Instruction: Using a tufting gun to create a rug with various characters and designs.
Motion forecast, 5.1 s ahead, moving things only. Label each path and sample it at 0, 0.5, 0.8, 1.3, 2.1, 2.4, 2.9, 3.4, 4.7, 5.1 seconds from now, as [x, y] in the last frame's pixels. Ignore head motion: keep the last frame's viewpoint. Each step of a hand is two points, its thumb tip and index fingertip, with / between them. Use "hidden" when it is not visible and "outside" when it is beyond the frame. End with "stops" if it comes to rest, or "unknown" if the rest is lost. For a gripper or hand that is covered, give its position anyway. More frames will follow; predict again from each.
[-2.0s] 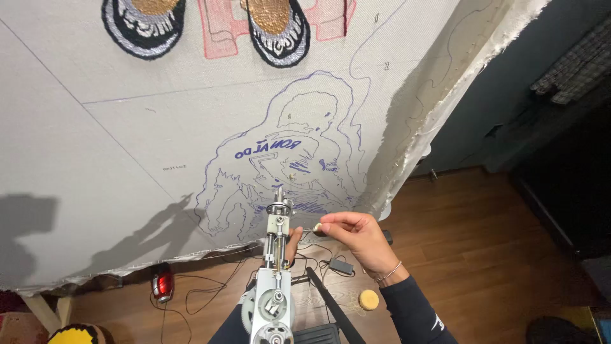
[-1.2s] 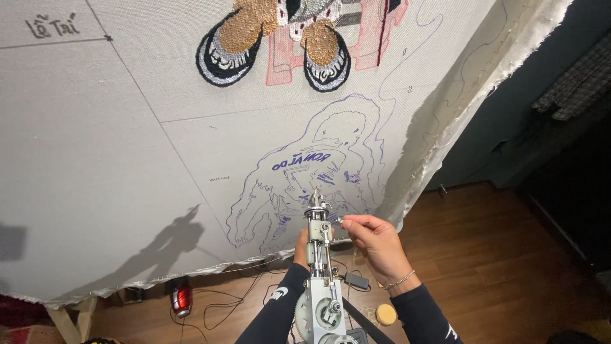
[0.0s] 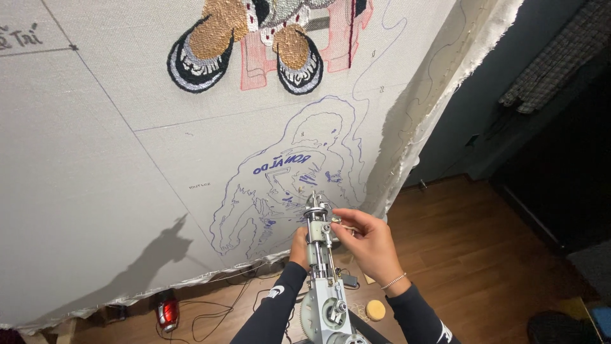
grey and blue tufting gun: [327, 296] [338, 299] [332, 300] [343, 274] [353, 179] [354, 177] [345, 145] [346, 140] [337, 62] [352, 7]
cream yarn strand: [333, 219] [357, 217] [375, 218] [384, 209] [375, 147] [382, 134] [363, 91] [386, 23] outside outside
left hand: [318, 237]/[317, 239] [327, 236]/[328, 233] [347, 230]/[350, 237] [356, 204]/[365, 204] [386, 135]/[390, 129] [388, 127]/[390, 124] [372, 89]/[379, 89] [360, 66]/[355, 69] outside outside
right hand: [335, 228]/[333, 213] [369, 206]/[363, 207] [403, 206]/[396, 206] [402, 203]/[393, 204] [405, 160]/[388, 166] [401, 148]/[391, 139] [370, 106]/[367, 104] [389, 35]/[384, 45] outside outside

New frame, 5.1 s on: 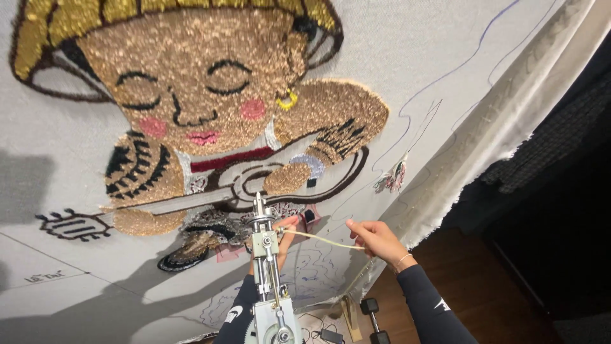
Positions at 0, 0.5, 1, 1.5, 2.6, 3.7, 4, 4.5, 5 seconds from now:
grey and blue tufting gun: [272, 311] [273, 284] [264, 288] [261, 307] outside outside outside outside outside
cream yarn strand: [323, 239] [295, 199] [292, 216] [286, 272] [264, 268] [137, 326] outside [101, 325] [83, 324]
wire threader with multicolored yarn tassel: [392, 176] [396, 166] [354, 184] hidden [197, 245] [142, 270] [193, 243] [196, 251] [188, 253]
left hand: [293, 229]/[294, 220] [304, 196]/[305, 185] [298, 216]/[302, 202] [276, 276]/[290, 276] [257, 298]/[274, 292] [223, 288]/[236, 261] [230, 284]/[235, 273] [212, 270]/[240, 271] [229, 289]/[229, 283]
right hand: [350, 223]/[354, 242] [437, 89]/[445, 87] [362, 126]/[356, 121] [247, 215]/[240, 217] [174, 234]/[166, 215] [167, 312]/[161, 281] outside/[121, 320] [134, 319]/[118, 293] [110, 309]/[85, 281]

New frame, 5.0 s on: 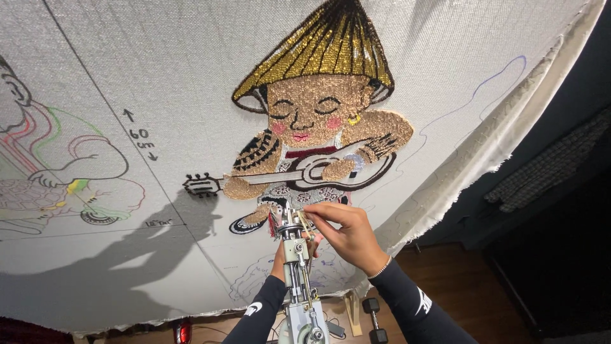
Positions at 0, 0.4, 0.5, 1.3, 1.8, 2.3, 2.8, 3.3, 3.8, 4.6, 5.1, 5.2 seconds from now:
grey and blue tufting gun: [305, 312] [304, 312] [304, 313] [307, 313] [308, 310] [310, 312] [310, 313] [319, 312] [319, 310] [319, 311] [312, 304] [309, 301]
cream yarn strand: [304, 223] [302, 227] [302, 227] [303, 223] [304, 222] [303, 221] [310, 229] [321, 228] [324, 225] [323, 227] [343, 226] [354, 216]
wire threader with multicolored yarn tassel: [272, 224] [268, 218] [268, 218] [271, 226] [271, 218] [277, 230] [279, 221] [297, 219] [301, 217] [344, 234] [373, 280] [368, 262]
left hand: [312, 243]/[311, 240] [313, 244]/[307, 238] [295, 237]/[302, 237] [299, 238]/[306, 239] [301, 235]/[310, 236] [306, 242]/[312, 240] [307, 246]/[309, 241] [321, 237]/[326, 243] [324, 237]/[328, 236] [320, 230]/[335, 227] [313, 235]/[318, 235] [309, 233]/[316, 236]
right hand: [313, 219]/[306, 206] [311, 224]/[302, 215] [310, 224]/[302, 216] [305, 219]/[296, 206] [301, 213]/[295, 203] [302, 207]/[296, 196] [301, 212]/[291, 206] [313, 208]/[302, 207] [322, 212]/[317, 215] [355, 235]/[352, 239] [367, 218]/[362, 222] [396, 200]/[387, 202]

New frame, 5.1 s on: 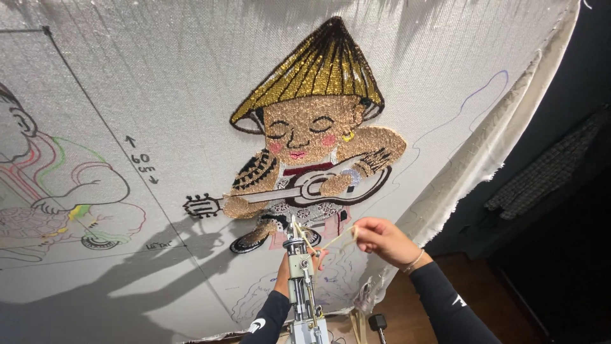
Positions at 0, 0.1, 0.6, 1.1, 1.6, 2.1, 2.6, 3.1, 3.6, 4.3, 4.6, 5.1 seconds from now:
grey and blue tufting gun: [307, 323] [305, 320] [293, 290] [288, 285] [299, 293] [335, 269] [333, 225] [322, 211] [325, 196] [338, 199] [349, 201] [370, 199]
cream yarn strand: [334, 241] [344, 231] [296, 241] [289, 243] [291, 228] [286, 194] [260, 181] [252, 173] [241, 168] [250, 160] [256, 154] [272, 139]
wire threader with multicolored yarn tassel: [365, 294] [359, 276] [417, 189] [403, 174] [404, 183] [404, 183] [404, 183] [404, 183] [404, 183] hidden hidden hidden
left hand: [305, 252]/[311, 252] [302, 250]/[309, 252] [310, 254]/[299, 255] [305, 296]/[295, 300] [283, 245]/[295, 243] [296, 237]/[294, 226] [285, 222]/[286, 225] [286, 216]/[283, 221] [272, 207]/[272, 208] [286, 211]/[284, 212] [288, 204]/[293, 204] [301, 196]/[303, 198]
right hand: [357, 232]/[352, 236] [384, 212]/[376, 216] [447, 136]/[449, 135] [436, 132]/[437, 132] [412, 159]/[423, 148] [327, 246]/[317, 216] [367, 269]/[360, 253] [384, 281]/[386, 285] [375, 238]/[359, 230] [374, 234]/[363, 236] [386, 240]/[364, 232] [404, 237]/[377, 223]

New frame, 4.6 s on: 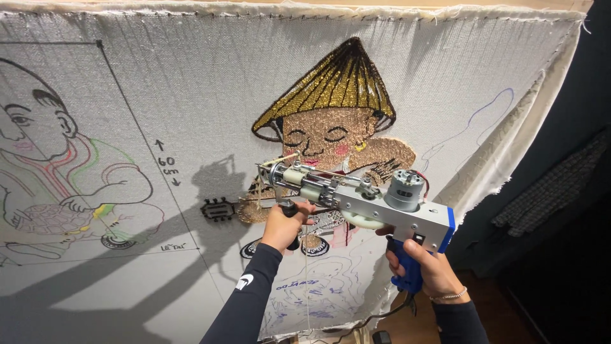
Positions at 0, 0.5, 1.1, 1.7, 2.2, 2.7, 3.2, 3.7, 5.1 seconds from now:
grey and blue tufting gun: [368, 205] [388, 203] [393, 203] [400, 204] [399, 203] [391, 197] [388, 209] [380, 200] [354, 185]
cream yarn strand: [279, 160] [295, 146] [302, 148] [308, 144] [306, 143] [300, 144] [295, 153] [291, 155] [288, 130]
left hand: [307, 208]/[311, 208] [321, 200]/[322, 202] [325, 211]/[329, 212] [328, 217]/[326, 219] [326, 204]/[330, 205] [320, 208]/[325, 210] [316, 203]/[319, 209] [310, 200]/[314, 200] [304, 176]/[306, 181]
right hand: [406, 240]/[382, 234] [423, 237]/[394, 226] [434, 241]/[407, 227] [444, 241]/[407, 227] [444, 242]/[407, 225] [434, 234]/[396, 224] [430, 245]/[391, 234] [441, 228]/[388, 235] [358, 224]/[362, 226]

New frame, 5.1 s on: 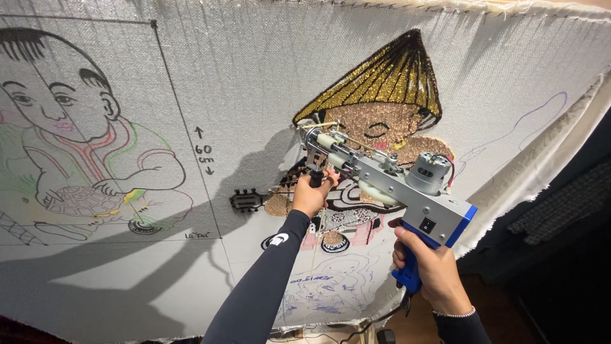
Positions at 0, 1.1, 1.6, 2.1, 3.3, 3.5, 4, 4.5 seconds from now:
grey and blue tufting gun: [391, 187] [363, 187] [361, 186] [364, 186] [402, 197] [395, 195] [394, 194] [390, 188]
cream yarn strand: [321, 125] [313, 115] [312, 114] [314, 113] [325, 126] stops
left hand: [335, 174]/[335, 179] [319, 161]/[317, 164] [319, 160]/[316, 161] [318, 158]/[316, 157] [342, 180]/[340, 177] [336, 179]/[337, 178] [337, 182]/[337, 179] [335, 176]/[337, 177]
right hand: [399, 230]/[402, 232] [356, 224]/[356, 222] [355, 217]/[358, 223] [356, 215]/[359, 221] [409, 242]/[396, 232] [405, 240]/[404, 251] [402, 237]/[401, 247] [398, 231]/[397, 241]

